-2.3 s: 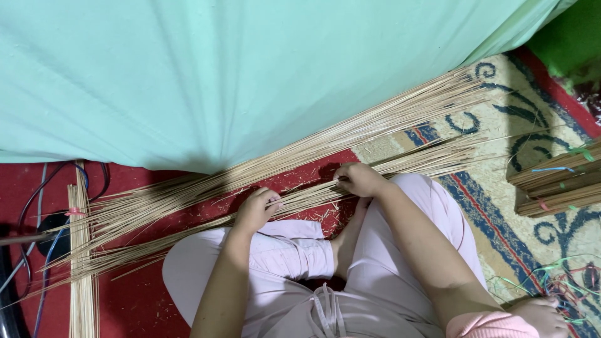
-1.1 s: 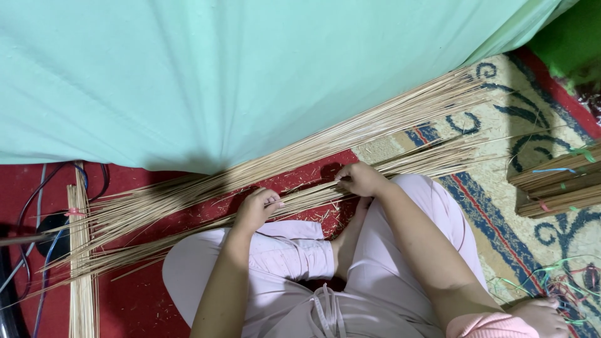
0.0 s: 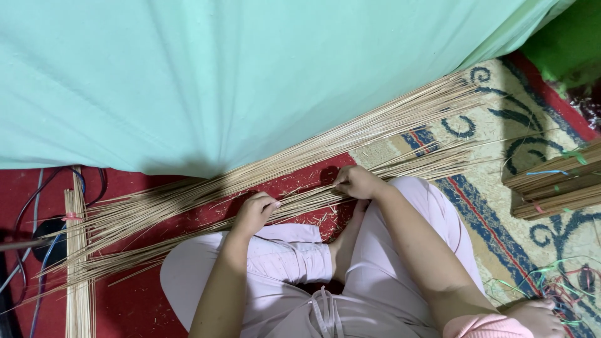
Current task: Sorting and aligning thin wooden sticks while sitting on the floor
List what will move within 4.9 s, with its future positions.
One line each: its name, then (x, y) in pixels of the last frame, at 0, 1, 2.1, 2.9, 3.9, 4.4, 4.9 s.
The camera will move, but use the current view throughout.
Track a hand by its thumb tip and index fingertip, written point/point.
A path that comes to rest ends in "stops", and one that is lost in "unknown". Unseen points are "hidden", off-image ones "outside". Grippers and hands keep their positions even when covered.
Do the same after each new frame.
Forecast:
single thin wooden stick: hidden hidden hidden (295, 161) (298, 204) (277, 209) (266, 231)
left hand: (276, 207)/(278, 207) (272, 192)/(270, 188) (254, 193)/(252, 177) (251, 175)/(253, 174) (226, 227)/(221, 218) (261, 220)/(259, 216) (239, 241)/(233, 240)
right hand: (338, 189)/(335, 187) (327, 167)/(323, 163) (310, 163)/(303, 154) (340, 142)/(329, 139) (420, 174)/(417, 167) (384, 184)/(378, 183) (395, 194)/(389, 188)

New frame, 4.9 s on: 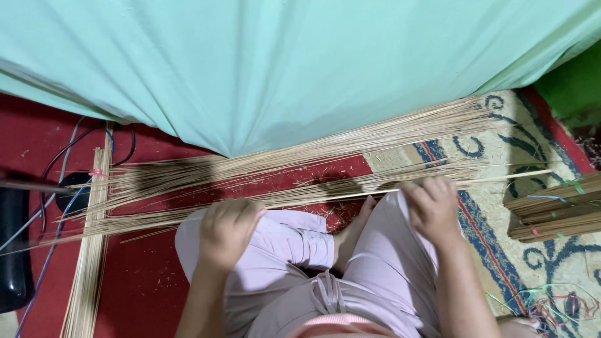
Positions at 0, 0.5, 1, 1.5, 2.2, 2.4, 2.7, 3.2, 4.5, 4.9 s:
single thin wooden stick: (286, 206) (281, 187) (282, 167) hidden hidden hidden hidden hidden hidden hidden
single thin wooden stick: hidden hidden hidden hidden (298, 170) (295, 171) (301, 173) (318, 199) (302, 209) (291, 200)
left hand: (263, 208)/(256, 208) (217, 200)/(217, 198) (248, 184)/(244, 184) (270, 173)/(269, 173) (270, 174)/(267, 171) (238, 184)/(234, 181) (282, 188)/(277, 186) (308, 202)/(309, 194) (278, 212)/(272, 206) (249, 207)/(247, 202)
right hand: (407, 191)/(403, 185) (407, 174)/(403, 171) (377, 171)/(378, 166) (349, 164)/(342, 154) (329, 166)/(321, 156) (340, 162)/(336, 156) (325, 178)/(319, 171) (353, 193)/(354, 183) (381, 198)/(381, 197) (426, 184)/(425, 183)

